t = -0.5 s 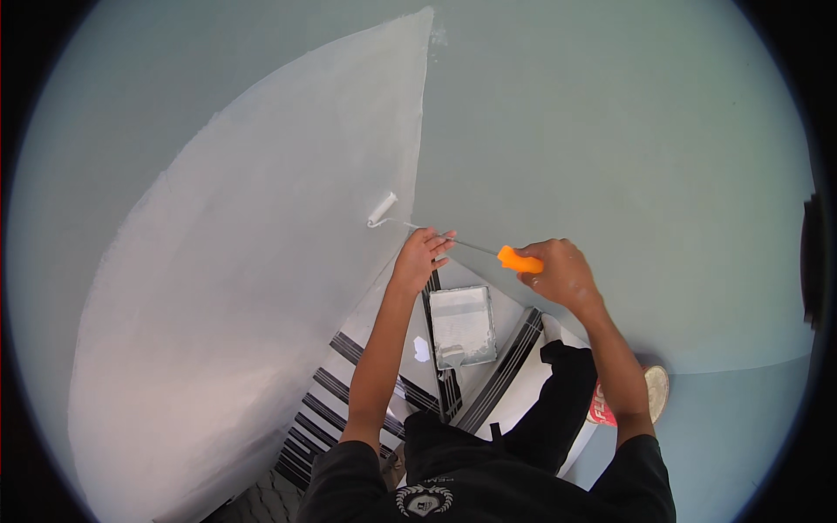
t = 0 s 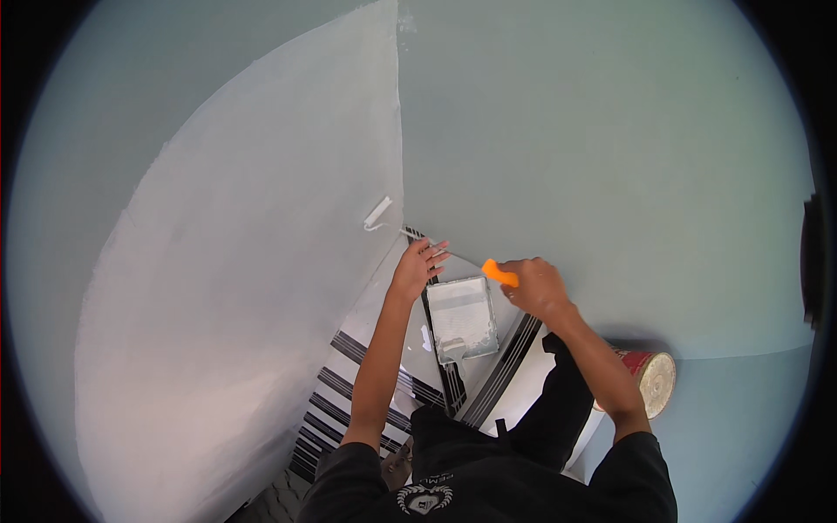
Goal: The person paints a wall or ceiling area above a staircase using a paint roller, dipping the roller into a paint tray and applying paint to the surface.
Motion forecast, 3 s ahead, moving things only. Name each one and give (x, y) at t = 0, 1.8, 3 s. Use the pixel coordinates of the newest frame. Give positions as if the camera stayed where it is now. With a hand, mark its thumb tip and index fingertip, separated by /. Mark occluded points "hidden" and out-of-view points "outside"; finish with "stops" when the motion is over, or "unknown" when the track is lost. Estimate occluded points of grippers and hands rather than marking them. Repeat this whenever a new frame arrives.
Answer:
long paint roller with orange handle: (445, 251) (585, 93) (594, 167)
left hand: (422, 239)/(428, 248) (504, 95)/(547, 93) (447, 209)/(530, 161)
right hand: (505, 288)/(499, 268) (745, 193)/(728, 141) (766, 306)/(767, 239)

